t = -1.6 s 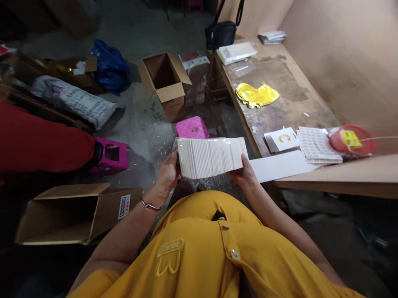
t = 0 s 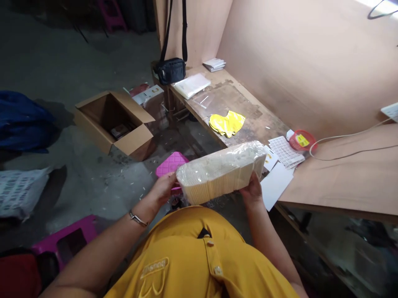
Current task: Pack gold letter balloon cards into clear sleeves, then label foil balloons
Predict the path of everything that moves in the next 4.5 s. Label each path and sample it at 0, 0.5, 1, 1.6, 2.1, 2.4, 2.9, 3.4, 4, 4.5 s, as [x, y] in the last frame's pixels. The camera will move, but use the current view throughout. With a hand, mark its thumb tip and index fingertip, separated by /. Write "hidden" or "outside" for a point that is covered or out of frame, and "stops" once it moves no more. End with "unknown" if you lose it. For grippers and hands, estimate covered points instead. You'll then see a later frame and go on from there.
plastic-wrapped pack of white straws: [221, 172] [240, 152] [219, 137] [234, 126] [245, 112] [261, 101] [263, 104] [267, 100] [266, 103] [264, 105]
left hand: [185, 170]/[184, 177] [196, 159]/[202, 159] [190, 132]/[186, 126] [214, 120]/[208, 123] [228, 99]/[221, 103] [249, 86]/[244, 89] [257, 93]/[255, 95] [255, 101]/[254, 101] [261, 97]/[263, 101] [254, 105]/[262, 105]
right hand: [251, 170]/[246, 166] [266, 150]/[260, 146] [253, 151]/[247, 151] [261, 128]/[255, 131] [268, 118]/[262, 122] [277, 112]/[275, 116] [274, 109]/[279, 111] [270, 111]/[277, 110] [267, 106]/[263, 110] [268, 120]/[269, 115]

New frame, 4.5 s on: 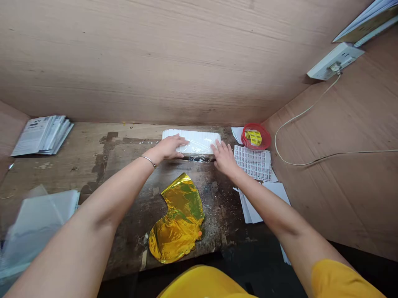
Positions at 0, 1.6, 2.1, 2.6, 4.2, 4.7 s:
plastic-wrapped pack of white straws: [192, 144] [198, 136] [212, 130] stops
left hand: [182, 155]/[188, 143] [181, 139]/[173, 130] [197, 132]/[187, 124] [194, 164]/[196, 162] [181, 250]/[181, 236] [182, 252]/[183, 241]
right hand: [215, 159]/[209, 149] [220, 138]/[225, 133] [232, 132]/[238, 130] [210, 163]/[211, 156] [225, 223]/[222, 220] [223, 227]/[220, 225]

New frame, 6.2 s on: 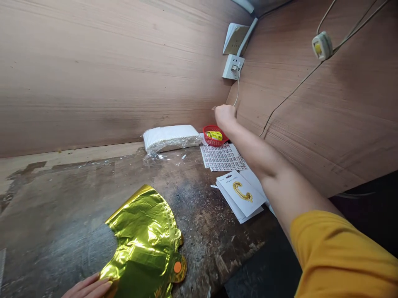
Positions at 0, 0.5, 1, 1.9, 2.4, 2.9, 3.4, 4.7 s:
gold foil letter balloon: hidden hidden [140, 262] [142, 251] [145, 256] [151, 244] [134, 269] [137, 264]
single white straw: outside outside outside outside outside outside outside [175, 158]

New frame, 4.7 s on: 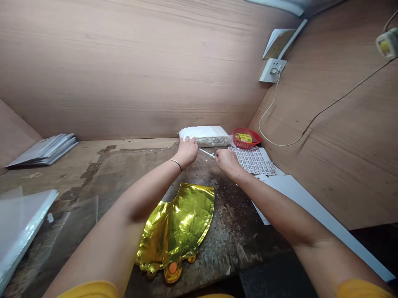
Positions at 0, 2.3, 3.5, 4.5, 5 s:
sheet of CE label stickers: [252, 161] [265, 154] outside outside outside
right hand: [215, 156]/[217, 158] [274, 151]/[269, 151] [194, 293]/[189, 272] [198, 273]/[198, 265] [188, 293]/[184, 285]

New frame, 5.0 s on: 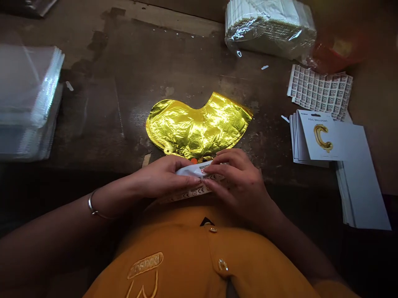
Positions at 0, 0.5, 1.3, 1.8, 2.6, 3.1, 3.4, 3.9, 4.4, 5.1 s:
sheet of CE label stickers: [194, 182] [194, 184] [199, 186] [195, 189] [204, 185] [208, 190] [205, 185] [196, 179] stops
left hand: [201, 181]/[197, 186] [207, 182]/[201, 189] [207, 184]/[202, 190] [207, 184]/[200, 188] [211, 184]/[212, 189] [210, 188]/[213, 192] [196, 185]/[205, 166] [187, 181]/[185, 184] stops
right hand: [209, 178]/[207, 172] [209, 180]/[208, 178] [213, 177]/[211, 175] [211, 178]/[208, 181] [212, 190]/[211, 195] [210, 184]/[211, 179] [221, 166]/[224, 176] [201, 144]/[201, 148] [198, 149]/[199, 154] [197, 149]/[198, 154]

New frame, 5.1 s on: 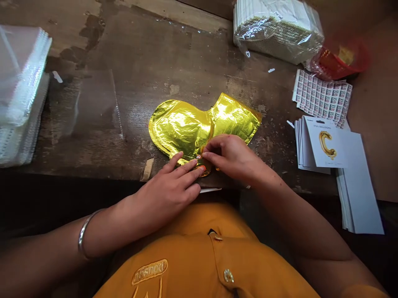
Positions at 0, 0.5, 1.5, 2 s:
left hand: [192, 190]/[192, 192] [192, 190]/[193, 190] [184, 188]/[180, 192] [193, 182]/[186, 185]
right hand: [205, 154]/[206, 159] [205, 149]/[215, 141] [214, 164]/[201, 159] [216, 142]/[228, 151]

